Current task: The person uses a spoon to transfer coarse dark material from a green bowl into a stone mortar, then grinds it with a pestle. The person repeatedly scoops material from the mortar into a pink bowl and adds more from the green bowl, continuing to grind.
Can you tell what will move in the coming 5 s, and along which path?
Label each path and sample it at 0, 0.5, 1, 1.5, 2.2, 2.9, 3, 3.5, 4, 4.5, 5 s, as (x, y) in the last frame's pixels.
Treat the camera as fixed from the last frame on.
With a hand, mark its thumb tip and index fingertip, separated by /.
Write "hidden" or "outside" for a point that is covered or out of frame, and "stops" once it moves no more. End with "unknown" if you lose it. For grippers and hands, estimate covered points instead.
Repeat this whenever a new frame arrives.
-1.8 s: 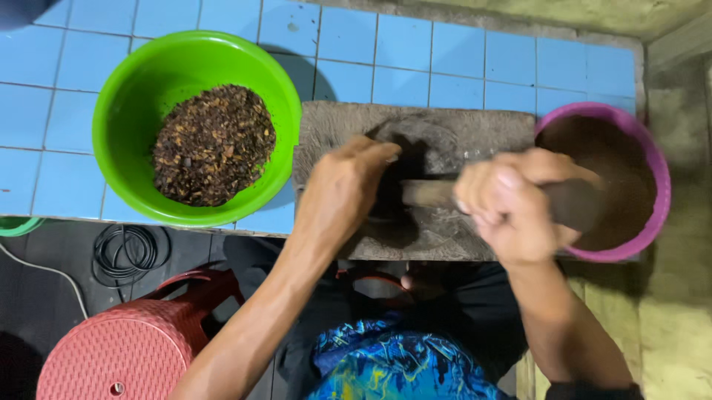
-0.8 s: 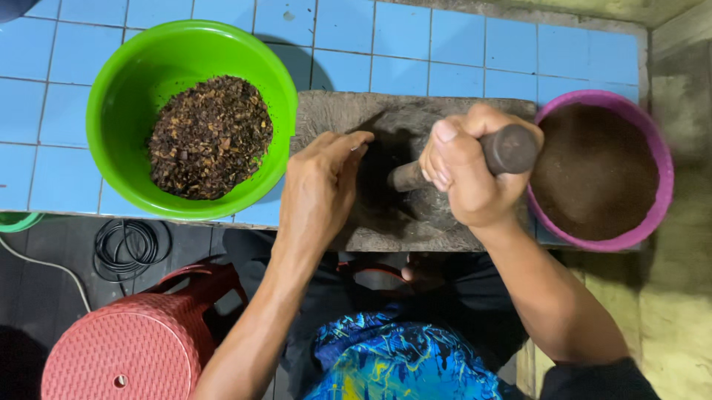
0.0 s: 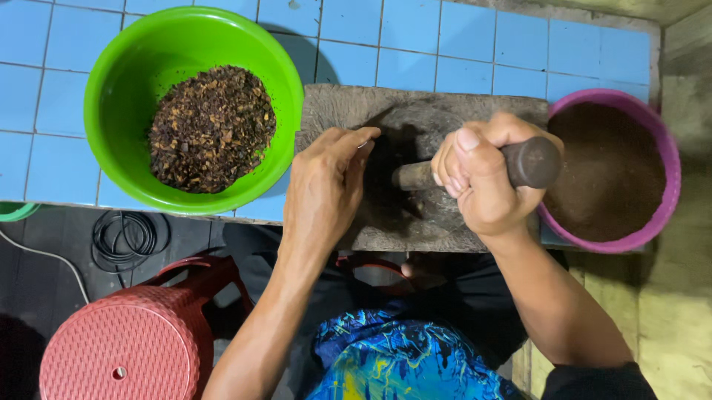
wooden pestle: (467, 170) (544, 226) (527, 168) (484, 170) (481, 181) (540, 215) (545, 207) (462, 175) (492, 178) (523, 217) (537, 226)
small metal spoon: (363, 144) (402, 130) (379, 153) (361, 142) (365, 143) (406, 164) (381, 153) (357, 138) (369, 146) (401, 146) (405, 181)
left hand: (363, 148)/(380, 131) (404, 136)/(412, 122) (368, 147)/(379, 136) (366, 143)/(375, 132) (368, 144)/(377, 133) (403, 167)/(409, 161) (384, 159)/(399, 144) (361, 141)/(372, 130) (360, 143)/(369, 129) (400, 150)/(400, 152) (401, 182)/(405, 175)
right hand: (463, 133)/(471, 174) (566, 219)/(558, 259) (570, 146)/(569, 180) (490, 146)/(501, 177) (486, 154)/(490, 191) (597, 209)/(592, 241) (602, 196)/(595, 219) (452, 144)/(467, 182) (610, 224)/(509, 183) (533, 227)/(567, 242) (592, 234)/(583, 262)

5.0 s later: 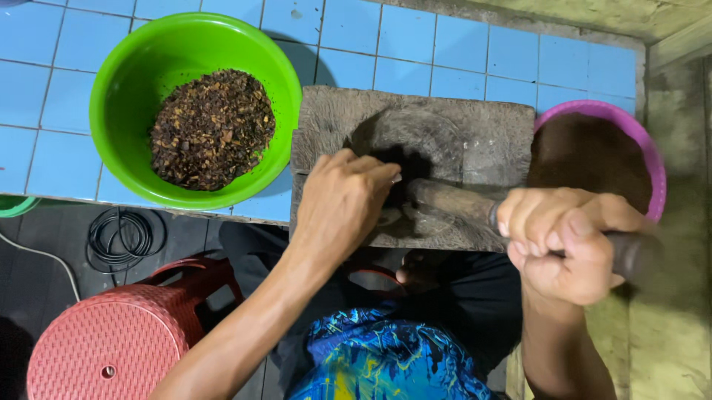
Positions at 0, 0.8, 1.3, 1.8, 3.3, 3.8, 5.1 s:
wooden pestle: (517, 220) (457, 176) (448, 168) (494, 188) (460, 195) (468, 179) (527, 223)
small metal spoon: (396, 179) hidden hidden (368, 150) (382, 151) (359, 142) (376, 174)
left hand: (392, 180)/(397, 174) (361, 147)/(370, 133) (359, 146)/(368, 134) (361, 144)/(372, 133) (377, 153)/(385, 145) (362, 144)/(373, 130) (377, 180)/(388, 170)
right hand: (567, 226)/(559, 253) (460, 149)/(479, 181) (439, 136)/(460, 169) (520, 168)/(510, 213) (461, 177)/(462, 216) (455, 156)/(469, 188) (568, 235)/(583, 258)

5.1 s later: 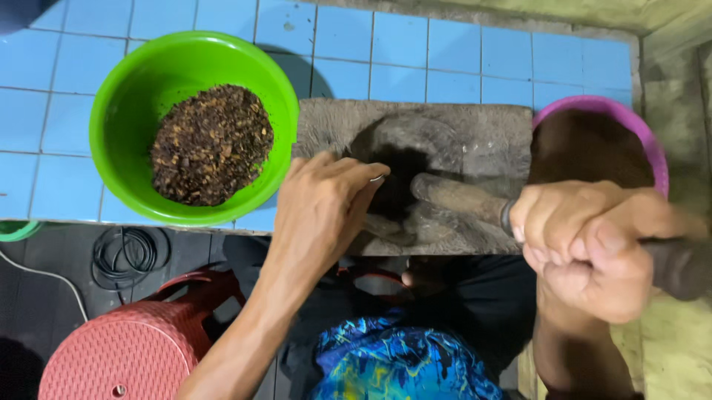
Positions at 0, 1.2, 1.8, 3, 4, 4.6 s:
wooden pestle: (532, 222) (487, 189) (501, 220) (455, 181) (483, 210) (501, 219)
small metal spoon: (376, 179) (354, 154) hidden (358, 162) hidden (379, 171)
left hand: (378, 185)/(388, 174) (358, 156)/(366, 146) (373, 156)/(378, 148) (363, 160)/(371, 150) (363, 160)/(376, 150) (381, 172)/(387, 160)
right hand: (575, 234)/(591, 256) (558, 202)/(500, 223) (516, 221)/(509, 258) (455, 151)/(472, 181) (498, 205)/(494, 242) (531, 221)/(528, 254)

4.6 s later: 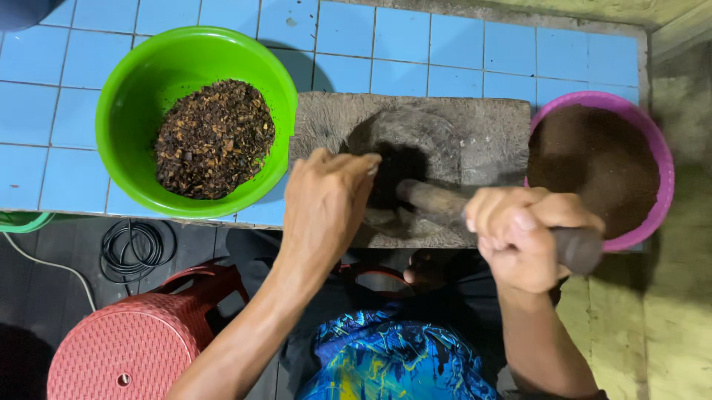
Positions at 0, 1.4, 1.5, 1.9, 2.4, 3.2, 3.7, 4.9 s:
wooden pestle: (487, 216) (444, 177) (466, 192) (465, 217) (480, 179) (442, 185) (498, 220) (530, 222)
small metal spoon: (373, 170) (357, 155) (369, 160) (349, 160) (350, 159) (345, 163) (379, 166) (357, 179)
left hand: (375, 171)/(380, 159) (357, 153)/(366, 140) (366, 160)/(378, 152) (353, 155)/(362, 145) (351, 159)/(361, 140) (351, 162)/(356, 147) (378, 167)/(381, 170) (361, 178)/(371, 168)
right hand: (515, 217)/(514, 250) (438, 154)/(450, 187) (478, 182)/(473, 218) (476, 216)/(484, 256) (553, 213)/(502, 190) (438, 163)/(457, 188) (526, 232)/(526, 260) (621, 241)/(597, 256)

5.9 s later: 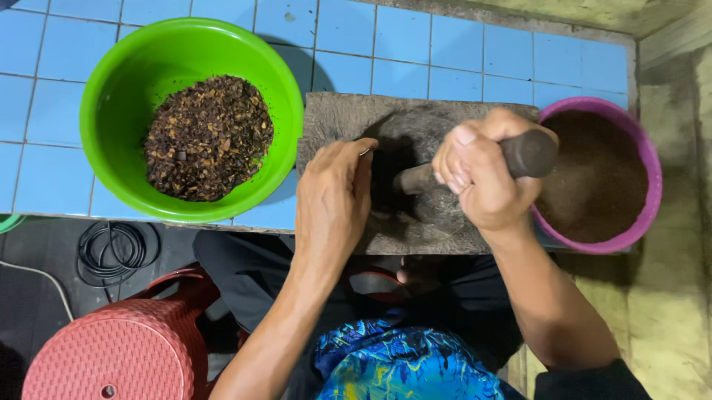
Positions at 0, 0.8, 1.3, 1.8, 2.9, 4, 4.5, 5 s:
wooden pestle: (465, 168) (468, 172) (482, 177) (498, 182) (468, 182) (537, 229) (545, 201) (530, 201)
small metal spoon: (365, 152) (365, 155) (369, 156) (365, 153) (366, 156) (396, 157) (411, 161) (391, 188)
left hand: (367, 157)/(376, 145) (366, 155)/(377, 142) (369, 156)/(379, 140) (366, 153)/(376, 138) (368, 157)/(377, 140) (394, 162)/(400, 153) (409, 161)/(409, 168) (380, 180)/(402, 171)
right hand: (461, 130)/(472, 166) (464, 143)/(485, 170) (484, 154)/(487, 171) (526, 162)/(516, 205) (469, 154)/(481, 181) (563, 232)/(554, 270) (631, 198)/(627, 215) (612, 213)/(600, 227)

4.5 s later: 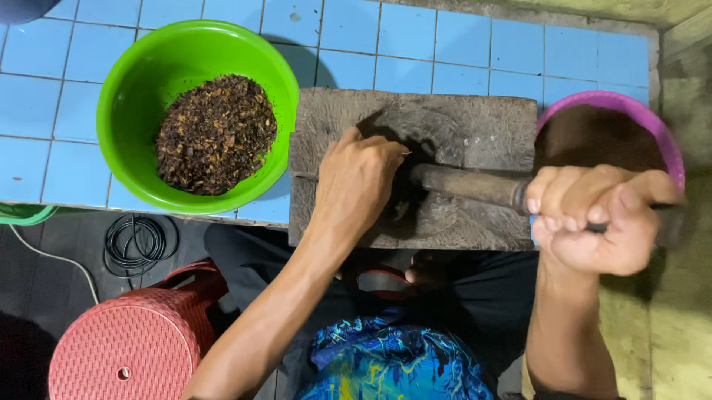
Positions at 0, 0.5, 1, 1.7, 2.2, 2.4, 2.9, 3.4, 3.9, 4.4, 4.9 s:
wooden pestle: (532, 197) (519, 197) (519, 196) (517, 197) (508, 167) (471, 157) (489, 179) (447, 191) (440, 168) (505, 184) (487, 202)
small metal spoon: (402, 157) (378, 183) (381, 209) (373, 183) (356, 160) (352, 158) (358, 161) (359, 160) (361, 159) (362, 159) (379, 142)
left hand: (399, 156)/(400, 164) (367, 175)/(390, 166) (368, 201)/(393, 191) (371, 174)/(383, 173) (348, 152)/(360, 148) (346, 154)/(358, 138) (347, 157)/(358, 144) (346, 158)/(356, 141) (348, 158)/(357, 139) (345, 161)/(356, 139) (367, 153)/(381, 143)
right hand: (620, 194)/(614, 211) (602, 210)/(591, 225) (614, 205)/(586, 222) (612, 208)/(584, 223) (584, 125)/(559, 178) (477, 135)/(480, 162) (530, 145)/(534, 172) (456, 161)/(463, 196) (433, 136)/(448, 169) (562, 159)/(559, 198) (516, 189)/(506, 234)

